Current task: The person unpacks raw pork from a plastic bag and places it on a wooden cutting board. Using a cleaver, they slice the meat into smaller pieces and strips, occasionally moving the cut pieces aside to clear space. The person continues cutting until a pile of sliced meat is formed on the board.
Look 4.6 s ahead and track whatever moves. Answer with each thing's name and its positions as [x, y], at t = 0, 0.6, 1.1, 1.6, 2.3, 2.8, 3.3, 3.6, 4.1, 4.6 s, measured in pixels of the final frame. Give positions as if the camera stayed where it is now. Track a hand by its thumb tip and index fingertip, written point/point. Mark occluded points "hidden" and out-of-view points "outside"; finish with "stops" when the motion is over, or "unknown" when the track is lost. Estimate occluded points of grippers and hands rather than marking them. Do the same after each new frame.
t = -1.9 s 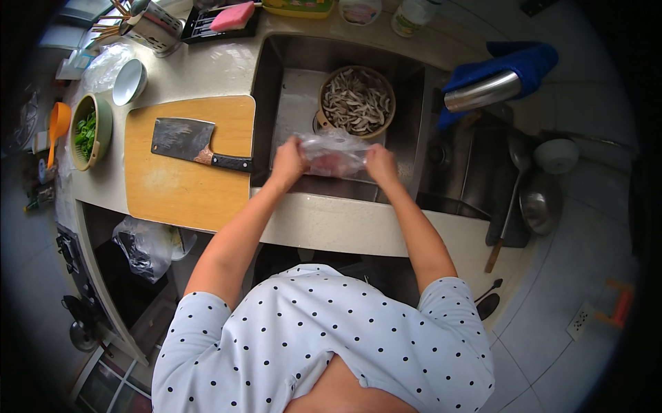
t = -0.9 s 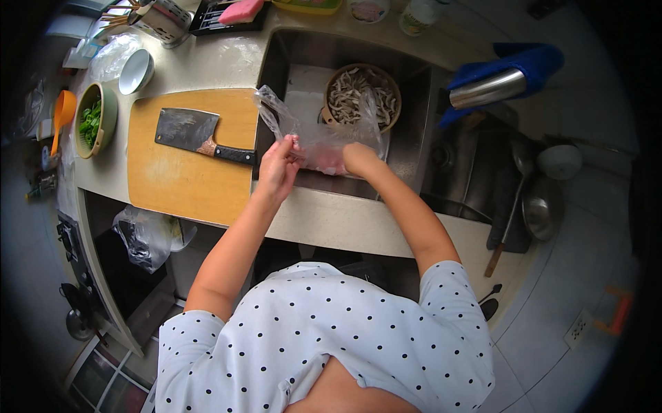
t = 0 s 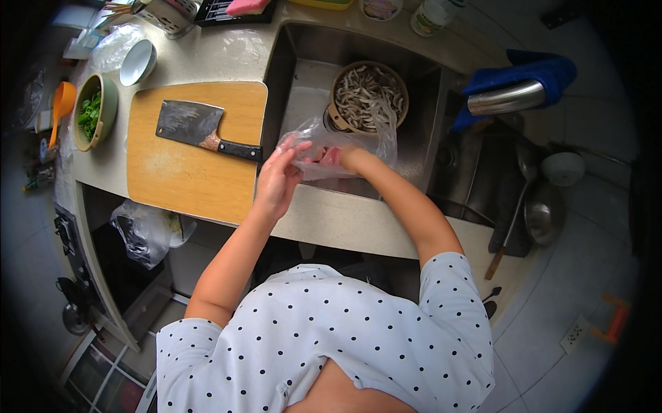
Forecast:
clear plastic bag: [336, 150] [322, 143] [317, 137] [315, 141] [318, 152] [325, 165] [299, 145] [299, 145] [299, 145] [330, 156]
pork chunk with white rind: hidden hidden hidden hidden [347, 171] [363, 175] [363, 149] [279, 148] [194, 183] [193, 183]
left hand: [293, 149]/[299, 133] [277, 148]/[284, 141] [267, 153]/[267, 151] [266, 151]/[266, 149] [275, 162]/[273, 164] [284, 174]/[280, 174] [273, 187]/[262, 159] [233, 213]/[227, 197] [206, 204]/[203, 194] [312, 185]/[308, 178]
right hand: [323, 155]/[317, 156] [312, 163]/[310, 157] [308, 140]/[306, 134] [310, 155]/[306, 146] [364, 178]/[358, 175] [371, 181]/[382, 173] [367, 155]/[369, 144] [286, 161]/[286, 140] [296, 160]/[294, 157] [343, 166]/[341, 160]

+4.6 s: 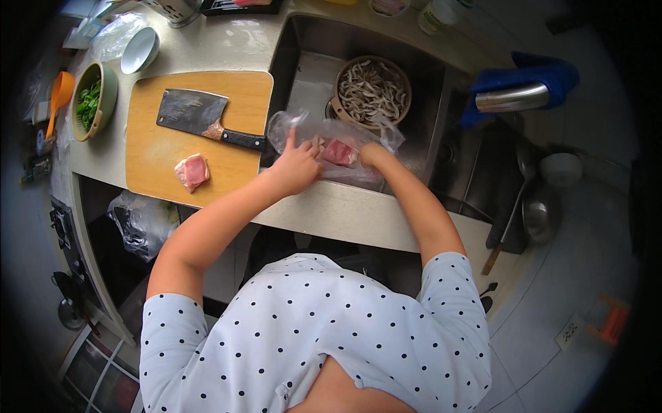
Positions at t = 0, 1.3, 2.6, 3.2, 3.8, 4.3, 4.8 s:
clear plastic bag: [336, 148] [328, 147] [319, 150] [338, 142] [343, 146] [343, 152] [335, 146]
lean pink pork chunk: [338, 153] [382, 149] [162, 139] [175, 145] stops
small pale fatty pork piece: hidden [343, 153] [343, 153] [340, 151] [339, 149] [327, 145] hidden
left hand: [316, 176]/[312, 169] [312, 185]/[307, 178] [169, 151]/[159, 125] [342, 177]/[352, 169] [321, 122]/[317, 130] [320, 143]/[326, 129] [299, 164]/[305, 136]
right hand: [345, 159]/[344, 152] [392, 150]/[378, 132] [326, 121]/[318, 123] [341, 159]/[342, 156] [338, 151]/[341, 148] [339, 157]/[341, 152] [328, 143]/[328, 142]

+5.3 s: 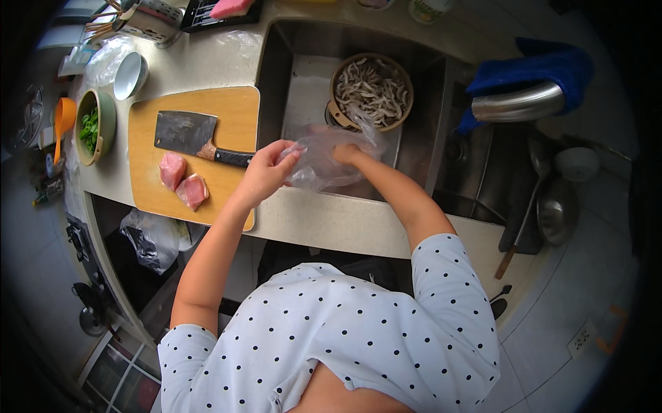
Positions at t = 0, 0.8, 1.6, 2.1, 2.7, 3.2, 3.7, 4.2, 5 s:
clear plastic bag: [329, 158] [320, 153] [314, 158] [330, 149] stops
black-handled cleaver: [197, 136] [197, 136] [197, 136] [197, 136] [189, 133] [203, 124] [230, 120] [218, 126] [205, 129]
small pale fatty pork piece: hidden hidden [361, 154] [225, 176] [206, 180] [209, 168] [221, 138] [218, 135] [223, 131]
left hand: [299, 155]/[301, 154] [281, 165]/[280, 149] [264, 194]/[254, 170] [210, 191]/[207, 179] [222, 188]/[209, 170] [215, 164]/[212, 153] [223, 152]/[222, 143] [220, 152]/[219, 143] [229, 142]/[227, 129]
right hand: [327, 157]/[331, 153] [323, 144]/[320, 141] [363, 143]/[359, 138] [223, 179]/[225, 165] [223, 159]/[227, 155] [237, 146]/[231, 118] [246, 162]/[255, 143] [240, 166]/[249, 152] [226, 161]/[244, 153]

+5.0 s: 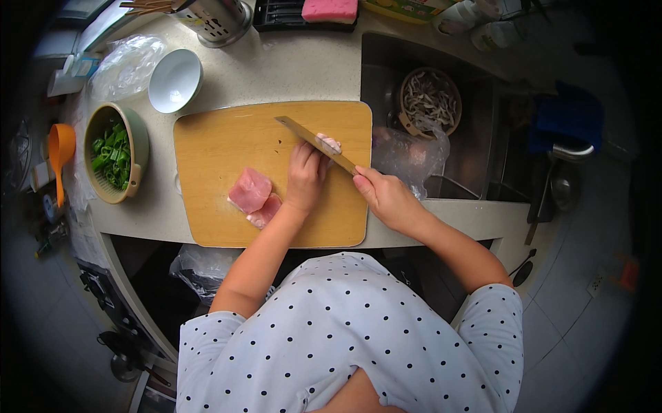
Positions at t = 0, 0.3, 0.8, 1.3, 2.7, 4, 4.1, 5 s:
black-handled cleaver: [322, 147] [300, 129] [310, 140] [338, 134] [326, 157] [333, 156] [339, 168] [298, 156]
small pale fatty pork piece: [326, 147] [325, 146] [328, 150] [324, 161] [315, 163] [313, 165] [316, 167] [320, 161]
left hand: [325, 157]/[327, 144] [322, 155]/[326, 144] [324, 159]/[329, 144] [316, 161]/[317, 154] [302, 169]/[301, 160] [307, 166]/[306, 155] [308, 170]/[307, 159] [316, 181]/[324, 164]
right hand: [356, 180]/[360, 170] [335, 164]/[339, 162] [343, 176]/[345, 166] [364, 168]/[362, 169] [359, 190]/[359, 186] [366, 188]/[363, 196] [368, 196]/[366, 199] [330, 191]/[334, 180]

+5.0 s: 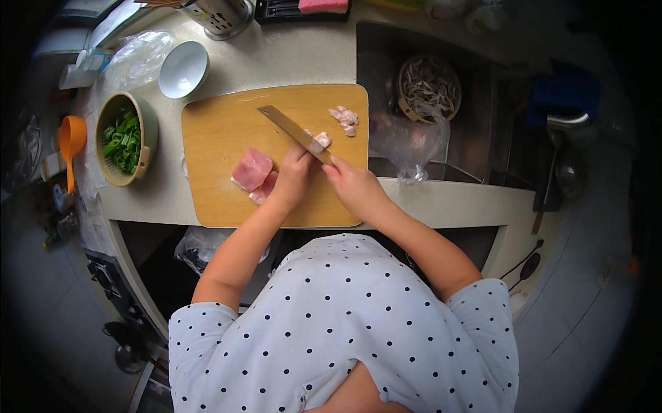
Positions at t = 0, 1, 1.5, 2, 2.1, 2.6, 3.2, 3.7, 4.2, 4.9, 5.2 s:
black-handled cleaver: [298, 136] [325, 160] [299, 136] [302, 144] [316, 154] [289, 133] [358, 116] [336, 104] [374, 123] [338, 134] [341, 133]
small pale fatty pork piece: [320, 142] [318, 150] [314, 144] [300, 137] [314, 148] [299, 132] [341, 131] [309, 112] [264, 118] [212, 129] [216, 125]
left hand: [317, 162]/[324, 145] [315, 161]/[314, 152] [311, 157]/[312, 147] [313, 158]/[310, 147] [311, 157]/[305, 147] [312, 159]/[310, 150] [334, 150]/[330, 129] [316, 117]/[307, 96] [272, 111]/[272, 105] [293, 123]/[292, 117] [223, 125]/[218, 112]
right hand: [329, 169]/[334, 160] [355, 192]/[357, 191] [326, 168]/[335, 172] [329, 170]/[336, 172] [346, 186]/[351, 190] [317, 162]/[326, 168] [377, 150]/[377, 150] [355, 132]/[354, 143] [382, 150]/[378, 161] [360, 175]/[360, 156] [360, 175]/[362, 157]

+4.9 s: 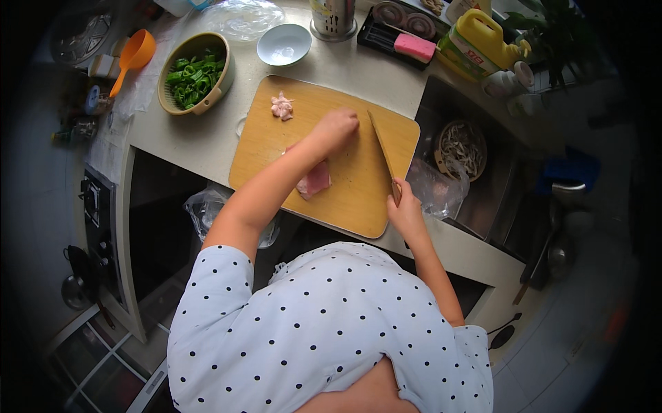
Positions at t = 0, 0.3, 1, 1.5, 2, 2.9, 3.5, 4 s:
black-handled cleaver: [386, 155] [388, 155] [393, 155] [391, 155] [390, 162] [371, 164] [370, 157] [356, 134]
lean pink pork chunk: [306, 153] [306, 153] [309, 149] [336, 147] [360, 153] [363, 156] [363, 154] [355, 149]
left hand: [351, 132]/[352, 128] [293, 107]/[294, 95] [309, 163]/[309, 130] [331, 149]/[333, 130] [354, 176]/[363, 148] [359, 170]/[368, 148] [363, 164]/[365, 151] [354, 159]/[353, 151]
right hand: [392, 195]/[396, 180] [391, 196]/[397, 181] [390, 195]/[395, 180] [387, 195]/[390, 179] [394, 204]/[398, 190] [384, 199]/[386, 205] [379, 191]/[378, 195] [366, 171]/[366, 178]

